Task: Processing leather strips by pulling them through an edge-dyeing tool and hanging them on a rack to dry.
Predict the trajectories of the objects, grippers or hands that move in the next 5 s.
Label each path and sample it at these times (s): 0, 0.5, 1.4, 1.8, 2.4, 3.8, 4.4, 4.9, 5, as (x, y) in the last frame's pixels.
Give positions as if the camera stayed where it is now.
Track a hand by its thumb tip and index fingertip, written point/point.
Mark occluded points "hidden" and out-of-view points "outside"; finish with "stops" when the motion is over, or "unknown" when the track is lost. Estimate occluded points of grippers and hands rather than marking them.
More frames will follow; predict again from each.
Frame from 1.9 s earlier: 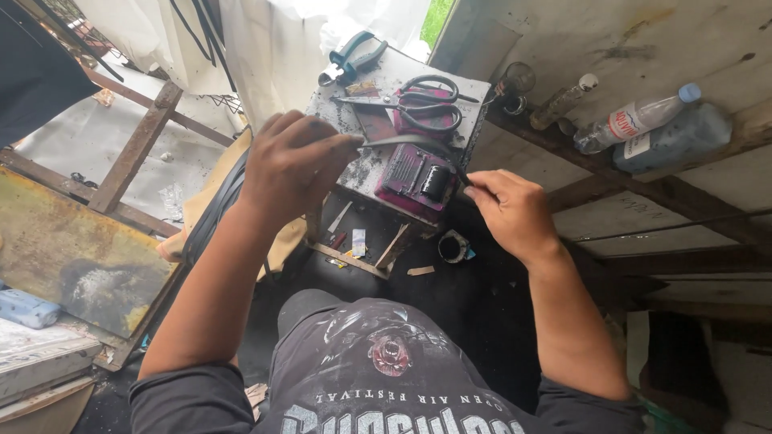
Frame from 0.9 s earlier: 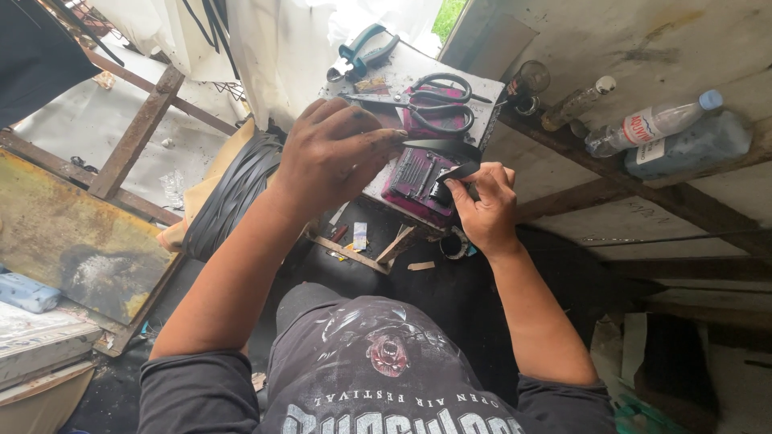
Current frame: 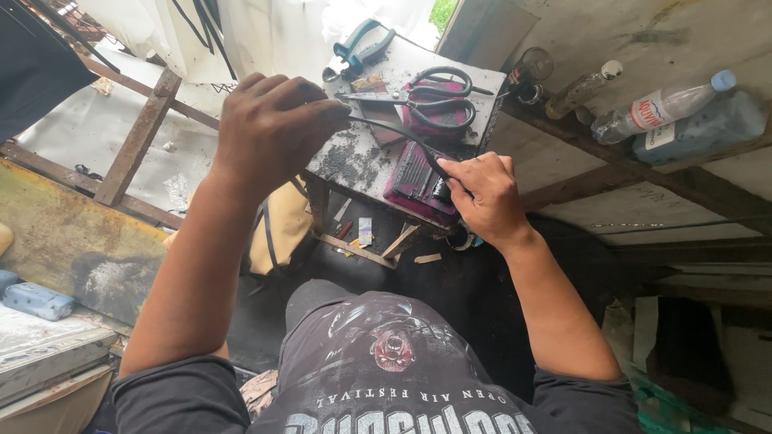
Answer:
long black leather strip: (392, 128) (381, 146) (426, 173) (453, 184) (488, 194) (401, 152) (423, 163) (471, 182) (480, 185)
left hand: (349, 108)/(340, 119) (325, 103)/(322, 125) (369, 147)/(367, 151) (396, 162)/(398, 163) (431, 176)/(436, 179) (353, 136)/(358, 135) (378, 144)/(379, 148) (420, 163)/(421, 167) (428, 165)/(432, 170)
right hand: (454, 178)/(441, 166) (456, 179)/(445, 177) (501, 201)/(487, 197) (528, 210)/(516, 207) (564, 221)/(552, 219) (471, 177)/(452, 171) (495, 186)/(473, 182) (538, 209)/(518, 202) (546, 212)/(526, 206)

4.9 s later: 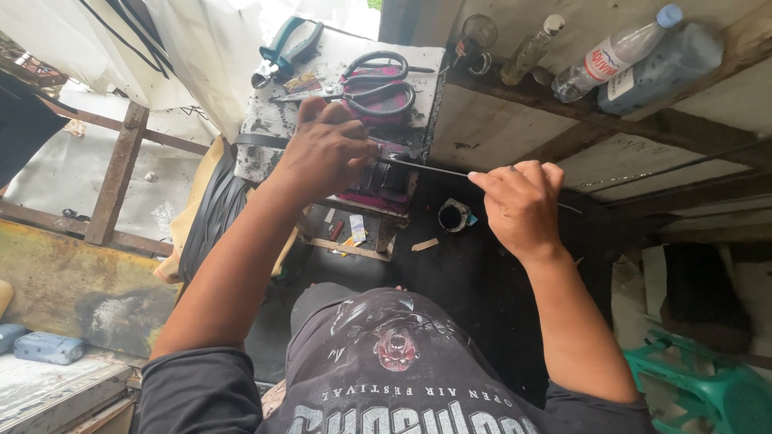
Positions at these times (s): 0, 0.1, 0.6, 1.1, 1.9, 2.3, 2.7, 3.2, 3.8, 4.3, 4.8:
long black leather strip: (422, 168) (432, 170) (452, 176) (413, 176) (346, 157) (375, 165) (417, 173) (459, 183) (459, 188) (388, 172) (351, 161)
left hand: (367, 157)/(368, 162) (376, 158)/(381, 162) (405, 164)/(407, 162) (384, 168)/(392, 160) (290, 142)/(290, 145) (315, 149)/(316, 152) (356, 158)/(358, 164) (395, 171)/(394, 174) (424, 172)/(428, 167) (335, 164)/(339, 152) (294, 150)/(296, 147)
right hand: (495, 184)/(474, 180) (504, 186)/(482, 183) (514, 195)/(503, 188) (452, 185)/(441, 176) (430, 175)/(409, 172) (460, 181)/(436, 177) (499, 190)/(476, 188) (526, 201)/(513, 193) (520, 197)/(499, 191) (456, 186)/(444, 179) (432, 180)/(410, 174)

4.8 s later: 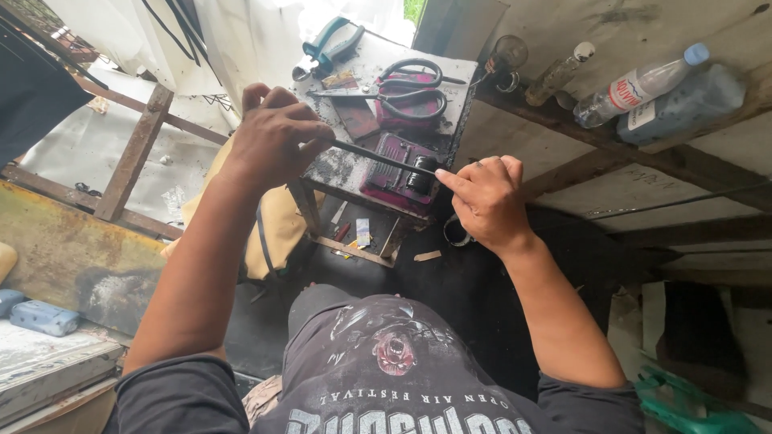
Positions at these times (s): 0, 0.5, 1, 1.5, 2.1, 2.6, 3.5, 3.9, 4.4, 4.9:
long black leather strip: (384, 159) (401, 168) (448, 183) (481, 194) (480, 195) (410, 162) (413, 159) (451, 172) (484, 182) (490, 190)
left hand: (329, 142)/(332, 140) (350, 144)/(348, 151) (396, 164)/(395, 169) (429, 177)/(431, 176) (458, 183)/(463, 177) (348, 145)/(352, 138) (356, 138)/(354, 142) (388, 152)/(388, 156) (423, 164)/(425, 164) (458, 168)/(461, 162)
right hand: (459, 186)/(439, 178) (477, 195)/(456, 186) (523, 211)/(501, 204) (544, 224)/(530, 214) (512, 207)/(499, 195) (483, 189)/(470, 180) (489, 185)/(468, 178) (524, 201)/(504, 193) (546, 213)/(532, 206) (545, 206)/(527, 197)

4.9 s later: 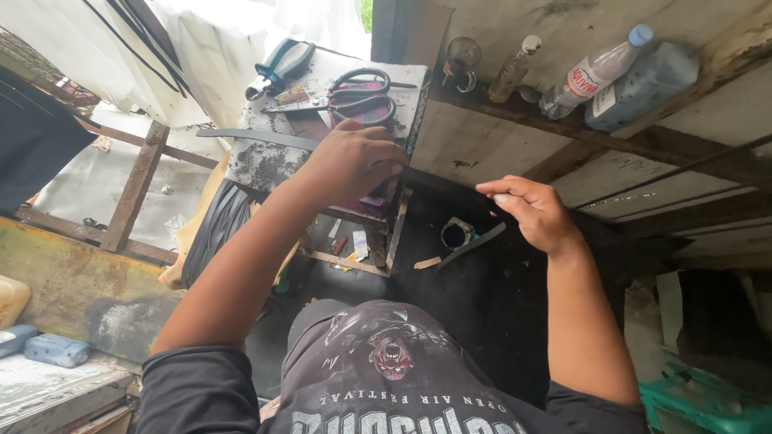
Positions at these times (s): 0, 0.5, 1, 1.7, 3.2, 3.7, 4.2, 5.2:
long black leather strip: (440, 186) (382, 170) (334, 157) (364, 165) (411, 173) (362, 154) (344, 154) (380, 168)
left hand: (404, 167)/(406, 161) (321, 158)/(323, 150) (276, 146)/(276, 143) (306, 152)/(307, 153) (371, 155)/(375, 146) (308, 138)/(317, 131) (291, 133)/(282, 146) (323, 156)/(322, 157)
right hand: (498, 197)/(481, 190) (452, 186)/(438, 179) (412, 176)/(392, 168) (442, 179)/(419, 175) (464, 188)/(452, 179) (433, 182)/(420, 170) (422, 171)/(397, 167) (448, 182)/(430, 180)

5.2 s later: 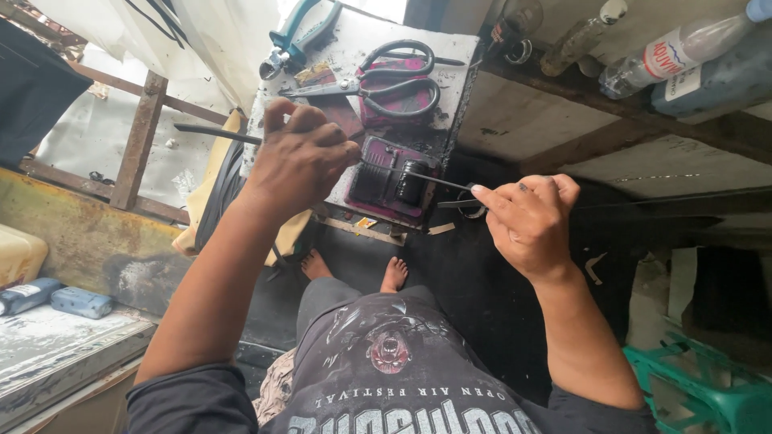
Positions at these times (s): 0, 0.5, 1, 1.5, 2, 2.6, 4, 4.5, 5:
long black leather strip: (417, 176) (468, 189) (487, 199) (459, 181) (368, 157) (365, 160) (462, 190) (492, 202) (507, 208)
left hand: (351, 156)/(350, 158) (400, 170)/(398, 174) (430, 177)/(433, 176) (416, 168)/(428, 158) (292, 134)/(297, 132) (299, 135)/(286, 152) (373, 166)/(377, 167) (402, 175)/(408, 180) (412, 180)/(414, 182)
right hand: (496, 198)/(476, 194) (546, 210)/(526, 206) (555, 213)/(539, 207) (509, 198)/(495, 188) (459, 187)/(439, 178) (464, 176)/(435, 175) (560, 221)/(540, 215) (586, 237)/(570, 230) (607, 242)/(590, 235)

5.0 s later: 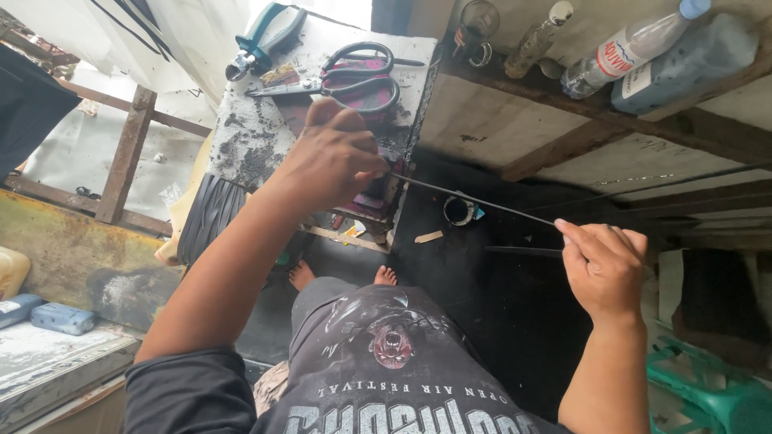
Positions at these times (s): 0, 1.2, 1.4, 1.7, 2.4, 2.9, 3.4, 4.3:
long black leather strip: (476, 201) (484, 177) (475, 176) (470, 179) (515, 161) (542, 236) (625, 310) hidden
left hand: (382, 175)/(384, 177) (372, 154)/(374, 163) (366, 153)/(367, 163) (365, 155)/(367, 161) (397, 155)/(397, 148) (546, 227)/(541, 229) (637, 273)/(616, 277) unknown
right hand: (575, 233)/(558, 226) (574, 229)/(572, 222) (562, 223)/(557, 218) (554, 219)/(550, 214) (568, 246)/(566, 236) (549, 267)/(541, 260) (632, 300)/(623, 287) (770, 358)/outside

